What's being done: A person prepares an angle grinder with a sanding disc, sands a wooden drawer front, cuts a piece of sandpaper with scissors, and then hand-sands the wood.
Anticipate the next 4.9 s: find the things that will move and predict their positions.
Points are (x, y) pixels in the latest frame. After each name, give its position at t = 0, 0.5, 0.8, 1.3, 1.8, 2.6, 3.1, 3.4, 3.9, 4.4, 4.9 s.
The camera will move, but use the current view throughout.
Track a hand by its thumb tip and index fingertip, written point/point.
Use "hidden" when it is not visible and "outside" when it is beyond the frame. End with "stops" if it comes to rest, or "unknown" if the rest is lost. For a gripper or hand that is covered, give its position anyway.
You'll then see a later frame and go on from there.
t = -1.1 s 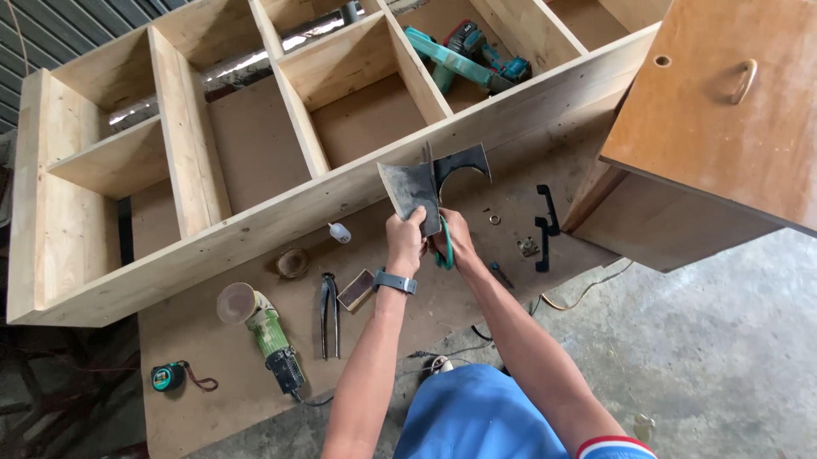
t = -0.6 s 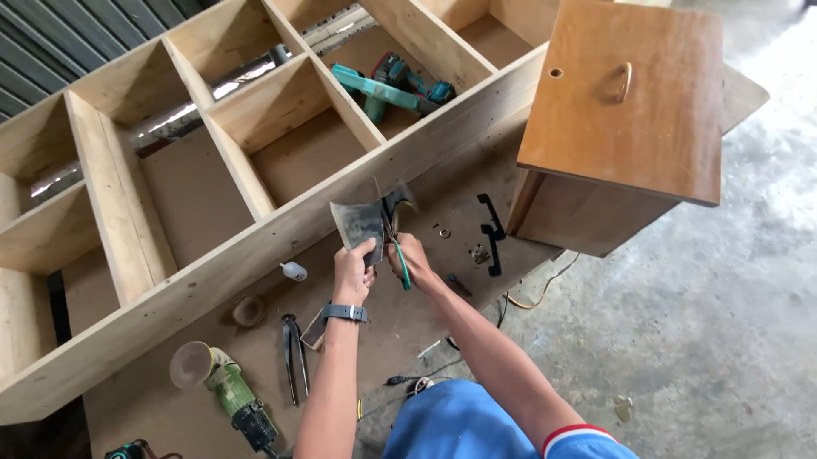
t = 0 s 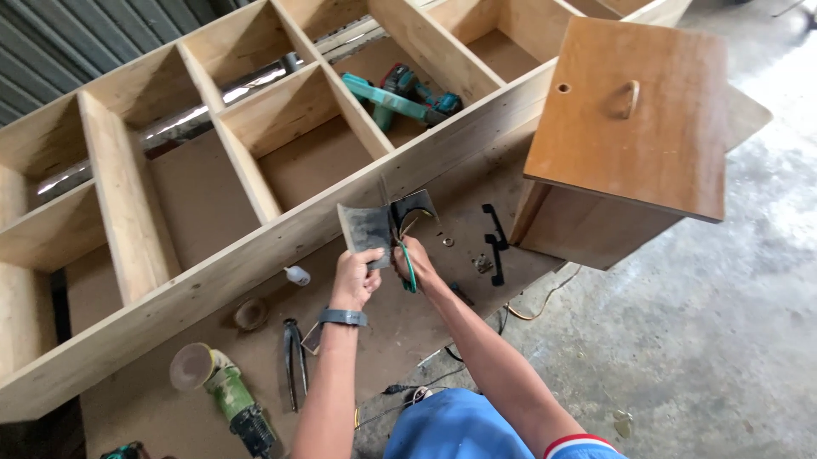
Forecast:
gray sandpaper piece: (365, 232) (347, 228) (330, 243) (341, 225) (372, 225) (539, 117) (554, 30) (554, 23) (554, 24) (667, 46) (679, 42)
dark sandpaper offcut with curved cutouts: (412, 204) (430, 234) (441, 252) stops
green-handled scissors: (402, 252) (412, 261) (425, 250) (412, 299) (405, 298) stops
wooden drawer with orange-brown front: (631, 130) (631, 130) (631, 130) (631, 130) (631, 130) (645, 107) (637, 117) (636, 114) (589, 167) (637, 124) (640, 122)
left hand: (385, 252)/(374, 258) (344, 252)/(331, 245) (305, 238)/(297, 230) (339, 221)/(309, 191) (357, 226)/(348, 214) (580, 190)/(552, 165) (568, 153)/(535, 137) (556, 168)/(534, 150) (547, 130)/(516, 111) (567, 69)/(539, 101) (566, 68)/(540, 103)
right hand: (396, 251)/(395, 260) (391, 265)/(400, 258) (417, 239)/(407, 245) (409, 312)/(417, 303) (411, 289)/(402, 231) (566, 145)/(533, 117) (584, 52)/(548, 44) (600, 46)/(554, 40) (546, 51)/(545, 22) (529, 53)/(535, 48) (673, 60)/(673, 59)

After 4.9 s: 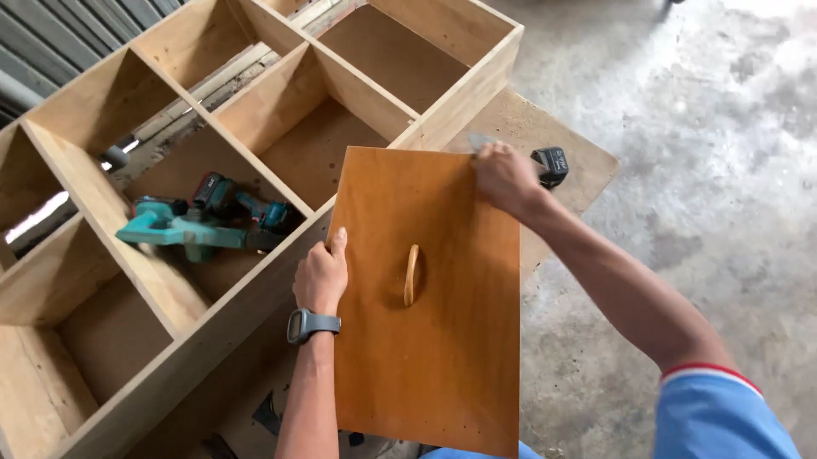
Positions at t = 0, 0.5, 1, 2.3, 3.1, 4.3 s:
gray sandpaper piece: (484, 145) (549, 129) (483, 247) (477, 397) (492, 429) (369, 384)
wooden drawer with orange-brown front: (428, 300) (433, 302) (439, 300) (426, 300) (414, 346) (389, 339)
left hand: (340, 231)/(335, 257) (340, 230)/(334, 258) (325, 228)/(327, 256) (321, 231)/(310, 238) (342, 306)/(327, 283) (359, 307)/(365, 276)
right hand: (481, 168)/(485, 161) (546, 142)/(537, 139) (517, 284)/(493, 262) outside/(482, 415) outside/(498, 450) (346, 427)/(369, 404)

